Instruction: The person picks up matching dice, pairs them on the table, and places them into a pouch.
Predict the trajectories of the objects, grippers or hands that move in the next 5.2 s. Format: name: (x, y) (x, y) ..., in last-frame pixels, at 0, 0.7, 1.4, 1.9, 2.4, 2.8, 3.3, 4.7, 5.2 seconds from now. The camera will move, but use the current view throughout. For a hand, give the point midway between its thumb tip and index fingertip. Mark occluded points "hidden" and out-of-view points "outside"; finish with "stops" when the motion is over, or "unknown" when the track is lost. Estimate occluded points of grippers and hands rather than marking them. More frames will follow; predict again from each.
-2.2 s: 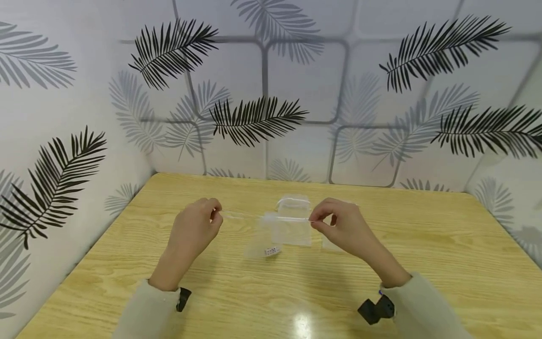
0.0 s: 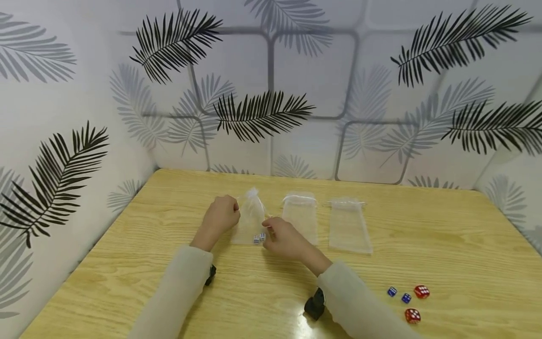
sheer drawstring pouch with white dice: (250, 219) (266, 218) stops
left hand: (240, 212) (240, 209) (260, 205) (282, 211) (296, 222) (301, 232) (301, 236) (298, 247) (298, 248)
right hand: (266, 228) (269, 229) (294, 232) (322, 241) (346, 251) (366, 255) (373, 263) (400, 298) (401, 307)

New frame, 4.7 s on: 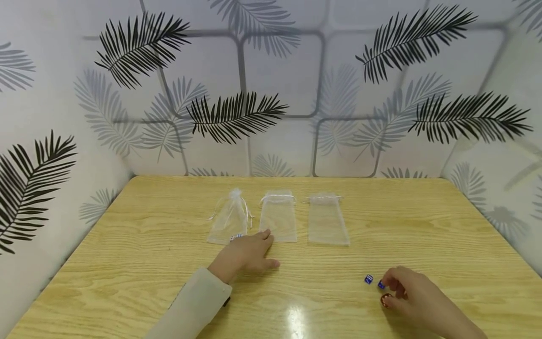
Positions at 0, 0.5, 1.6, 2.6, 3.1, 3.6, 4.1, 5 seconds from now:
red die: (385, 300) (388, 301) (317, 281) (294, 291) stops
right hand: (374, 285) (374, 293) (313, 274) (291, 286) (302, 280) (327, 277) (363, 270) (383, 272)

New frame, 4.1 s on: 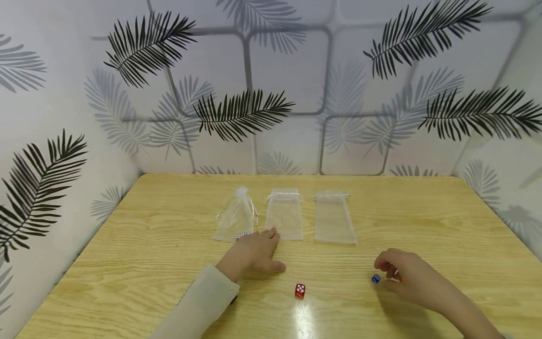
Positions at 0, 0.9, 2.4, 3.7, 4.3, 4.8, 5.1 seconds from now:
red die: (403, 276) (404, 277) (343, 273) (313, 294) stops
right hand: (370, 270) (391, 272) (337, 268) (309, 288) (310, 289) (314, 279) (314, 255)

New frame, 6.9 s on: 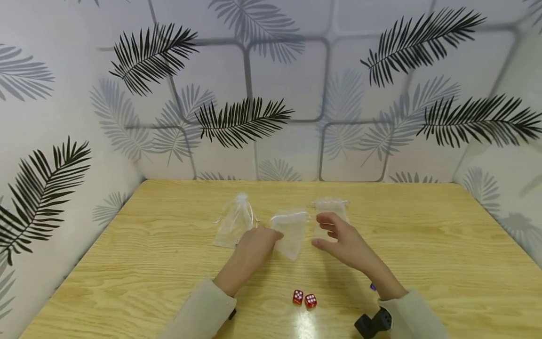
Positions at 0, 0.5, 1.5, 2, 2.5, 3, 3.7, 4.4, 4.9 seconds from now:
sheer white drawstring pouch: (289, 234) (295, 233) (310, 242) (308, 240) (300, 244) (297, 241) (297, 239) (302, 234) (302, 234)
left hand: (277, 233) (281, 235) (300, 235) (281, 215) (286, 220) (286, 226) (289, 227) (292, 230) (296, 226)
right hand: (312, 223) (316, 217) (325, 213) (321, 214) (312, 220) (312, 223) stops

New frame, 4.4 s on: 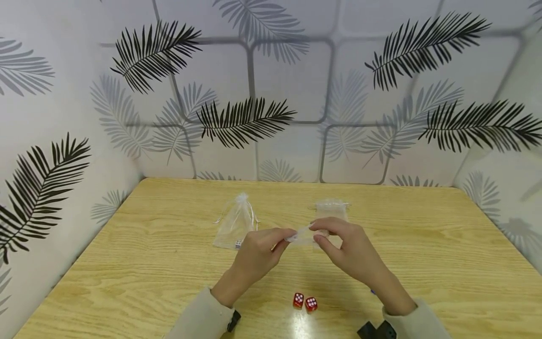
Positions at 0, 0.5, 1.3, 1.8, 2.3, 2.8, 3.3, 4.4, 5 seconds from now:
red die: (311, 304) (311, 304) (311, 304) (311, 304) (311, 304) (311, 304) (311, 304) (308, 270) (304, 242)
right hand: (310, 229) (312, 229) (305, 231) (305, 231) (307, 233) (314, 249) (307, 282) (305, 264) (302, 237)

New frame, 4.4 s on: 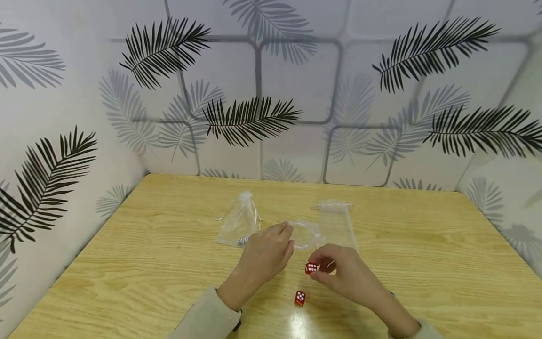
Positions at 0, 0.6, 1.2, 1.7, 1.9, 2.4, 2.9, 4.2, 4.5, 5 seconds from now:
red die: (300, 299) (300, 299) (300, 299) (300, 299) (300, 299) (300, 299) (300, 299) (305, 275) (309, 253) (311, 243)
red die: (311, 268) (308, 240) (310, 244) (295, 233) (295, 235) stops
right hand: (308, 263) (306, 236) (309, 237) (308, 236) (309, 238) (309, 251) (299, 278) (301, 268) (306, 249) (307, 239)

